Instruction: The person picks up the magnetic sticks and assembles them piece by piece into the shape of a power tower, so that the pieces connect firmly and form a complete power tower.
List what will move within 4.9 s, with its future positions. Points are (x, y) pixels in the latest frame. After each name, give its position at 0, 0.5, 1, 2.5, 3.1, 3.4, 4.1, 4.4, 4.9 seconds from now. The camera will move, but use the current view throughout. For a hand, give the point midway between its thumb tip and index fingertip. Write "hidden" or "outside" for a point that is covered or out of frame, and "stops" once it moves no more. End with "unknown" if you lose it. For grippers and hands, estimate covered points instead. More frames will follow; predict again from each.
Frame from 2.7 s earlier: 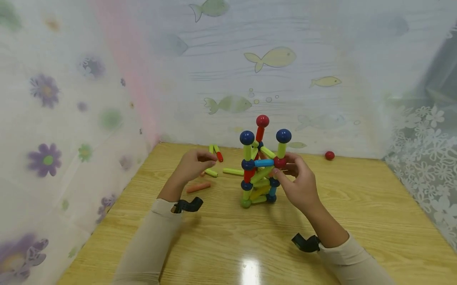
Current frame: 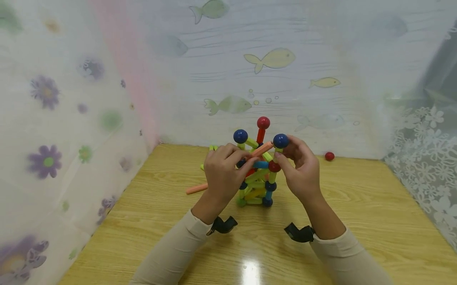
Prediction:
magnetic stick and ball tower: (258, 166) (258, 166) (256, 164) (271, 165) (266, 165) stops
orange magnetic stick: (261, 150) (260, 152) (252, 146) (265, 144) (261, 143) stops
orange magnetic stick: (197, 188) (197, 188) (197, 188) (202, 189) (248, 156) (264, 155) (266, 149) stops
left hand: (252, 158) (246, 163) (250, 166) (203, 189) (248, 157) (264, 157) (261, 154) (258, 157) (249, 160)
right hand: (277, 146) (275, 151) (265, 170) (285, 156) (281, 159) (280, 159) (280, 159) stops

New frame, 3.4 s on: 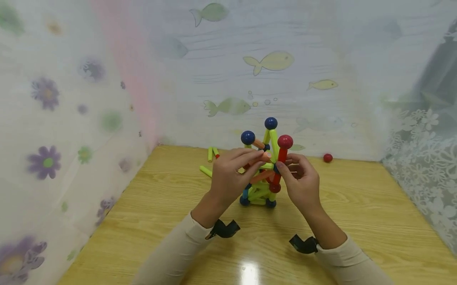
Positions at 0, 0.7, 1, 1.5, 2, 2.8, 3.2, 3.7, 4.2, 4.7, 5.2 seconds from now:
long lime-green magnetic stick: (206, 170) (206, 170) (206, 170) (206, 170) (206, 170) (209, 174) (232, 126) (274, 128) (274, 132) (266, 116) (257, 114)
left hand: (262, 159) (260, 155) (257, 158) (248, 161) (244, 156) (207, 173) (228, 131) (267, 129) (268, 133) (262, 119) (259, 120)

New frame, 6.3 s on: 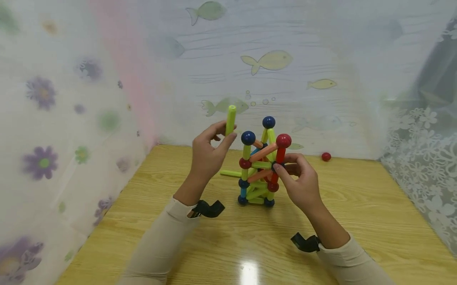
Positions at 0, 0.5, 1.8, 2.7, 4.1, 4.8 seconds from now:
long lime-green magnetic stick: (231, 121) (205, 174) hidden (205, 182) stops
short red magnetic stick: (217, 162) (217, 162) (218, 161) (215, 152) (271, 143) (262, 138)
left hand: (233, 130) (198, 183) (214, 163) (216, 150) (254, 139) (260, 168)
right hand: (276, 162) (279, 165) (279, 166) (279, 166) (279, 167) (269, 178)

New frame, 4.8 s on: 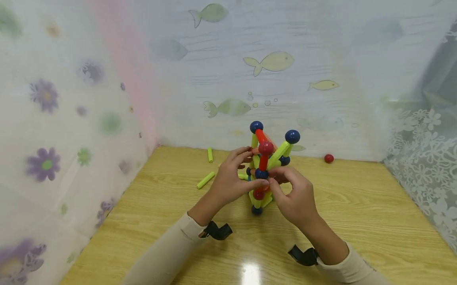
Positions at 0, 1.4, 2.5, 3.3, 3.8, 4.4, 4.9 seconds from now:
orange magnetic stick: hidden (279, 142) (279, 142) hidden hidden (282, 136) (283, 154)
short red magnetic stick: (261, 137) (268, 133) (268, 133) (272, 130) (274, 128) (270, 131) (278, 131)
short lime-green magnetic stick: (243, 177) (243, 177) (237, 165) (281, 138) (280, 143) (279, 142) (265, 138)
left hand: (259, 167) (236, 177) (239, 166) (282, 140) (280, 141) (258, 159) (264, 161)
right hand: (268, 176) (285, 168) (284, 169) (286, 168) (285, 168) (286, 169) (273, 178)

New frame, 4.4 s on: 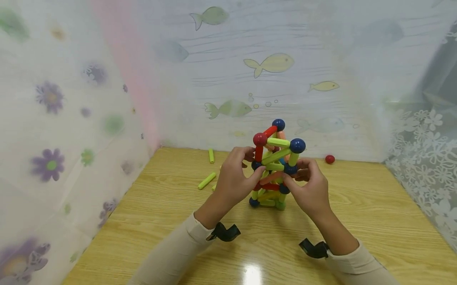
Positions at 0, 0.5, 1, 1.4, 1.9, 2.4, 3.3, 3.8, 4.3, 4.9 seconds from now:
orange magnetic stick: (282, 137) (283, 154) (275, 157) (274, 156) (272, 156) (271, 156) (276, 154) (271, 155) stops
long lime-green magnetic stick: (207, 180) (207, 180) (207, 180) (207, 180) (207, 180) (207, 180) hidden hidden (211, 175) (222, 133)
short red magnetic stick: (270, 131) (278, 132) (282, 134) stops
short lime-green magnetic stick: (278, 142) (265, 139) (263, 134) stops
short lime-green magnetic stick: hidden (225, 167) (225, 167) (225, 167) (226, 168) (253, 114) (275, 143) (272, 142) stops
left hand: (258, 159) (264, 162) (254, 160) (228, 159) (224, 167) (252, 116) (276, 145) (252, 143) (207, 174) (225, 136)
right hand: (286, 169) (273, 178) (281, 169) (281, 170) (279, 173) (278, 173) (278, 173) stops

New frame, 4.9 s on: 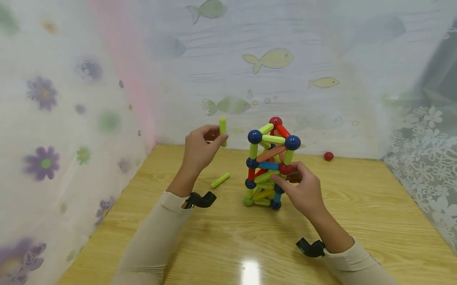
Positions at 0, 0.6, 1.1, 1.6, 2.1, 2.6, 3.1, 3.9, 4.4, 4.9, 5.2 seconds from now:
magnetic stick and ball tower: (268, 166) (269, 166) (269, 166) (269, 166) (269, 166) (269, 166) (265, 167) (259, 168) (259, 167) stops
orange magnetic stick: (271, 154) (271, 154) (271, 154) (270, 154) (269, 155) (269, 155) (261, 155) hidden hidden hidden hidden
long lime-green magnetic stick: (223, 131) (263, 111) (265, 114) (266, 113) (267, 113) (266, 113) (261, 112) (253, 104) (257, 95) (269, 107) (270, 107)
short red magnetic stick: (283, 131) (283, 131) (283, 131) (287, 134) (287, 136) (287, 136) (283, 139) (267, 141) (265, 140) (259, 141) (259, 141)
short lime-green magnetic stick: (273, 139) (274, 139) (274, 139) (273, 139) (272, 141) (271, 141) (263, 141) hidden hidden (257, 130) (257, 130)
long lime-green magnetic stick: (221, 180) (221, 180) (221, 180) (222, 179) (223, 174) (222, 171) (241, 134) (253, 120) (253, 120) (248, 112) (248, 112)
left hand: (224, 134) (263, 119) (237, 144) (220, 182) (219, 178) (218, 173) (236, 139) (255, 128) (250, 144) (234, 130) (215, 144)
right hand: (276, 174) (276, 174) (276, 174) (275, 177) (272, 181) (273, 180) (265, 184) (268, 173) (270, 167) (266, 178) (266, 178)

